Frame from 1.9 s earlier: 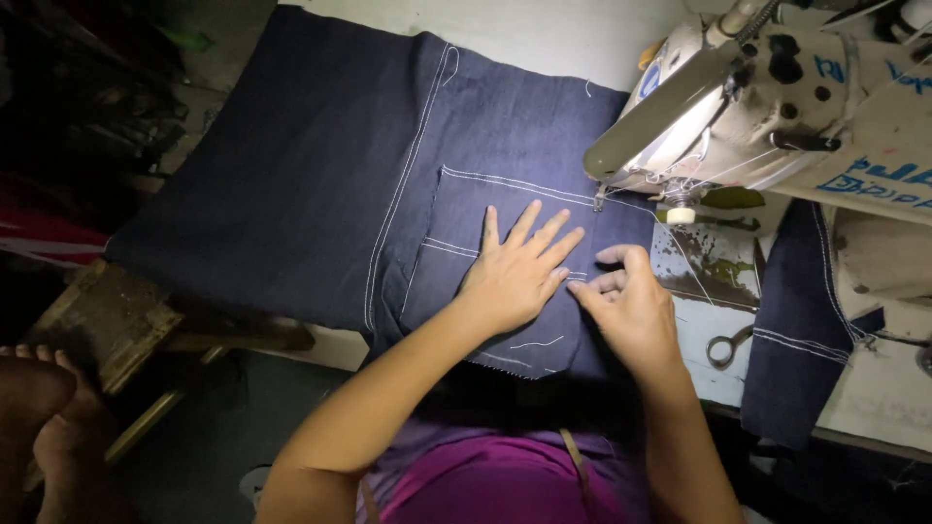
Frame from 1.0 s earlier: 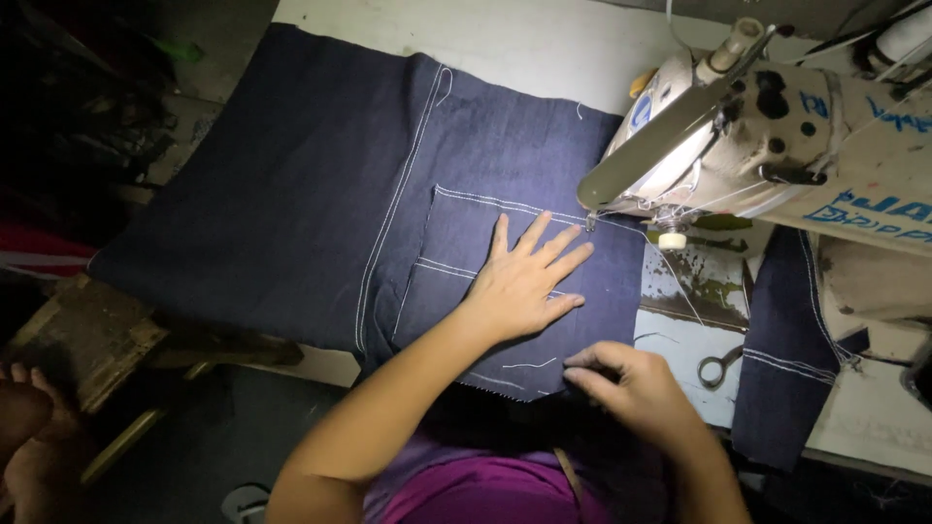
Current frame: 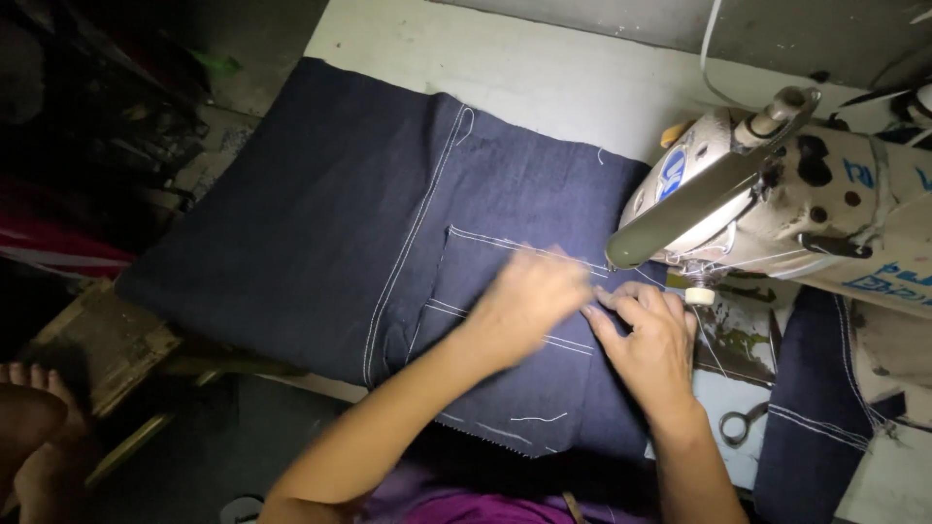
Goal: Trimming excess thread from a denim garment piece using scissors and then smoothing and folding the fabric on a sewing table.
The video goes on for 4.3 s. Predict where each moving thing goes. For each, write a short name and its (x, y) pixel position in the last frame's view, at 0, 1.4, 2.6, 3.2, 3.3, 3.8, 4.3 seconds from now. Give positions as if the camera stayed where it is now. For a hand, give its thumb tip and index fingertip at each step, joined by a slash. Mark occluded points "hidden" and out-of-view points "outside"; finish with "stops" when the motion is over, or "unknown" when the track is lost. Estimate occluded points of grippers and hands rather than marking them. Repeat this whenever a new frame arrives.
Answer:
left hand: (570, 301)/(588, 293) (580, 326)/(611, 299) (595, 328)/(610, 301) (609, 340)/(614, 288) (605, 343)/(615, 291) (600, 343)/(612, 291) (618, 268)/(609, 265)
right hand: (589, 315)/(600, 299) (607, 364)/(607, 353) (585, 406)/(591, 392) (591, 407)/(587, 406) (624, 369)/(616, 351) (649, 265)/(665, 267) (661, 249)/(691, 248)

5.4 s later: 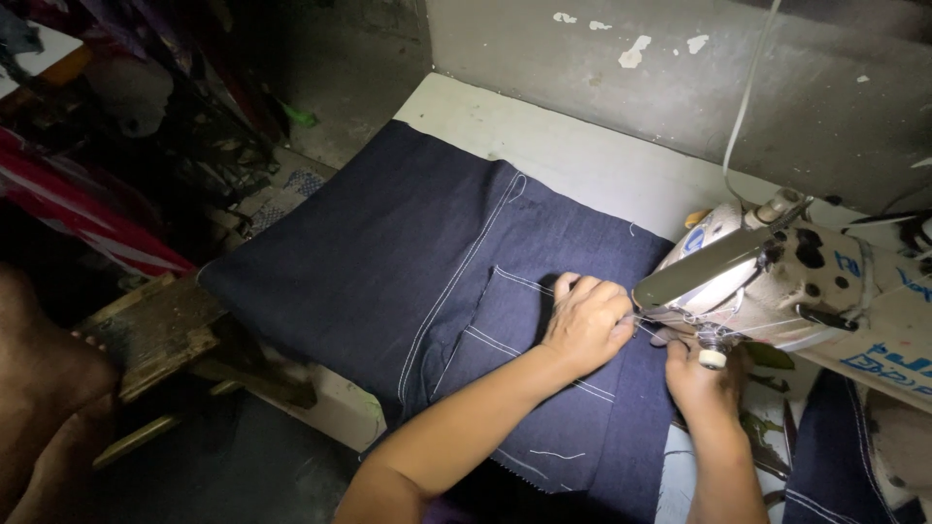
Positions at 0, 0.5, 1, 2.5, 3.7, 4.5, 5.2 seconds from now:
left hand: (632, 320)/(622, 319) (610, 306)/(631, 291) (613, 308)/(629, 291) (617, 317)/(625, 297) (516, 292)/(520, 279) (505, 288)/(513, 274) (609, 401)/(633, 376)
right hand: (664, 326)/(680, 329) (668, 336)/(690, 327) (656, 347)/(664, 337) (687, 354)/(697, 361) (660, 316)/(690, 333) (662, 325)/(682, 329) (607, 436)/(626, 425)

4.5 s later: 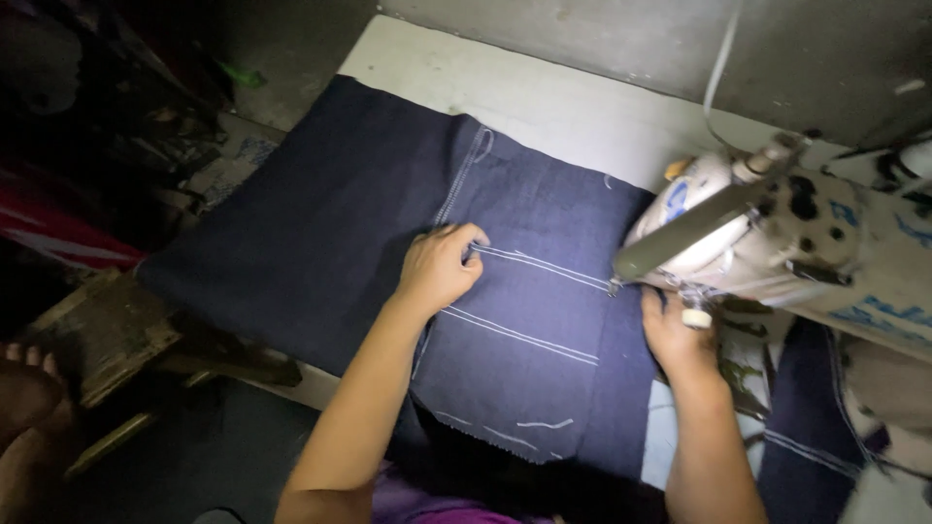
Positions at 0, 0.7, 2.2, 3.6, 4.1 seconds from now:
large denim panel with patch pocket: (422, 265) (420, 277) (427, 265) (420, 273) (433, 244)
left hand: (476, 257)/(483, 242) (591, 370)/(615, 342) (596, 353)/(620, 324) (593, 373)/(610, 327) (605, 319)/(614, 267)
right hand: (641, 283)/(661, 284) (590, 404)/(609, 391) (588, 411)/(599, 386) (562, 455)/(567, 429) (580, 392)/(585, 370)

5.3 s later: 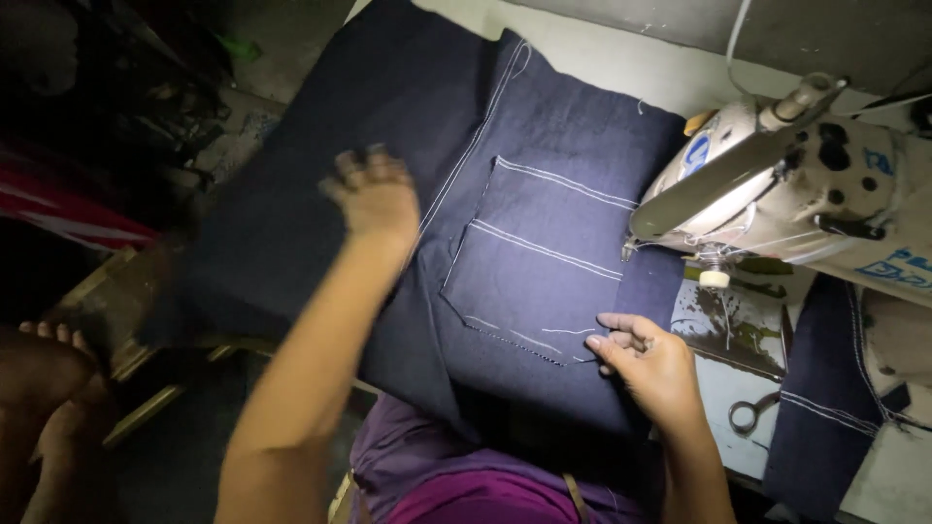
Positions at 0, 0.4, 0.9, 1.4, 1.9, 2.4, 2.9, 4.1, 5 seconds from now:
large denim panel with patch pocket: (437, 218) (442, 214) (445, 214) (448, 213) (454, 214) (453, 215) (453, 212) (458, 190) (447, 222)
small denim piece with white stitching: (826, 397) (826, 397) (826, 397) (826, 397) (826, 397) (826, 397) (826, 397) (816, 389) (817, 440)
left hand: (394, 194)/(393, 163) (558, 247)/(555, 203) (594, 313)/(619, 287) (554, 372)/(567, 386) (565, 368)/(568, 343) (555, 360)/(556, 355) (574, 350)/(594, 330) (588, 288)/(612, 281) (584, 301)/(609, 292)
right hand: (590, 341)/(598, 322) (594, 343)/(603, 322) (607, 339)/(619, 329) (604, 362)/(602, 353) (600, 356)/(605, 348) (609, 345)/(605, 343) (619, 382)/(604, 347) (853, 371)/(886, 372) (899, 419)/(928, 413)

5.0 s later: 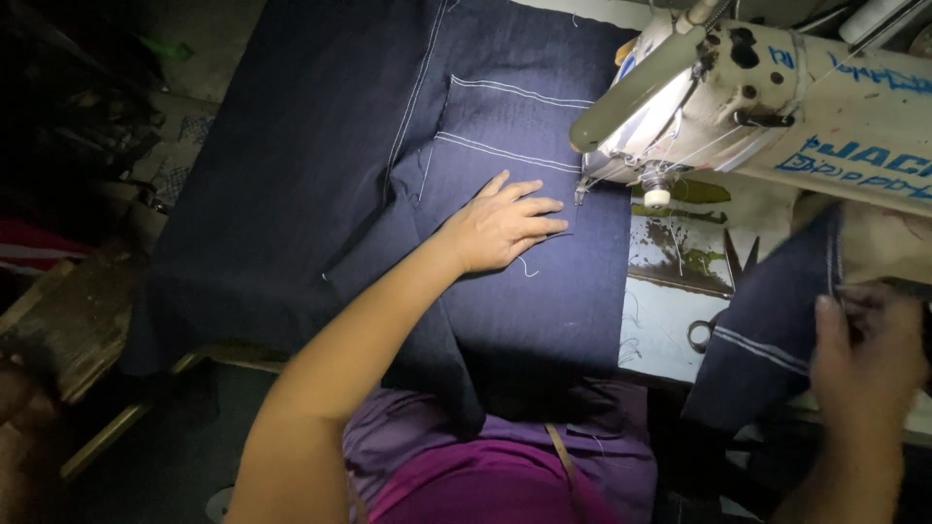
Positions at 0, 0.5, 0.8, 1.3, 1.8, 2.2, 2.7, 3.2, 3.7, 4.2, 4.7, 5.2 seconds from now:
small denim piece with white stitching: (765, 335) (560, 392) (552, 382) (558, 351) (558, 345) (555, 329) (555, 316) (570, 327) (570, 332) (563, 310) (566, 303) (567, 318)
left hand: (543, 237)/(565, 227) (542, 239)/(567, 229) (545, 237)/(566, 224) (549, 234)/(558, 222) (546, 235)/(544, 238) (543, 224)/(544, 232) (551, 243)/(557, 229) (559, 246)/(560, 233) (554, 246)/(562, 235) (551, 234)/(563, 226) (559, 245)/(570, 223) (559, 247)/(571, 229)
right hand: (830, 301)/(853, 292) (579, 361)/(566, 323) (554, 324)/(555, 291) (569, 280)/(558, 253) (572, 286)/(558, 259) (570, 268)/(563, 246) (570, 310)/(596, 269) (605, 412)/(606, 398) (621, 353)/(625, 344) (587, 285)/(587, 270) (612, 326)/(614, 317) (561, 410)/(556, 378)

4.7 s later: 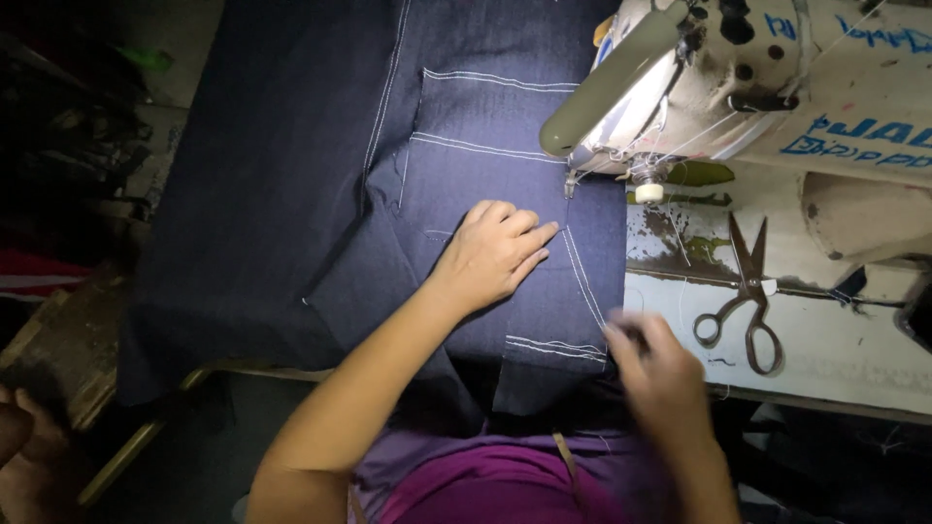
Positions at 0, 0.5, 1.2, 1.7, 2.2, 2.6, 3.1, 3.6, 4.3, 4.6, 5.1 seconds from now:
large denim panel with patch pocket: (376, 189) (381, 195) (386, 195) (383, 195) (383, 194) (385, 203) (396, 241) (394, 230) (397, 230) (400, 234) (395, 227)
small denim piece with white stitching: (553, 323) (555, 329) (566, 330) (563, 328) (567, 326) (566, 331) (568, 341) (574, 345) (576, 343) (576, 342) (577, 335)
left hand: (546, 252)/(556, 228) (547, 254)/(558, 234) (578, 294)/(563, 231) (571, 286)/(564, 233) (575, 296)/(568, 231) (575, 300)/(570, 236) (577, 300)/(571, 238) (560, 496)/(628, 469) (588, 429)/(601, 413) (580, 393)/(591, 390) (556, 372)/(589, 378)
right hand: (608, 336)/(610, 325) (562, 421)/(556, 385) (588, 411)/(608, 434) (585, 302)/(596, 285) (648, 387)/(660, 406) (569, 426)/(559, 400) outside/(573, 477) outside/(561, 495) outside/(556, 480) (597, 440)/(583, 415) (592, 433)/(619, 393)

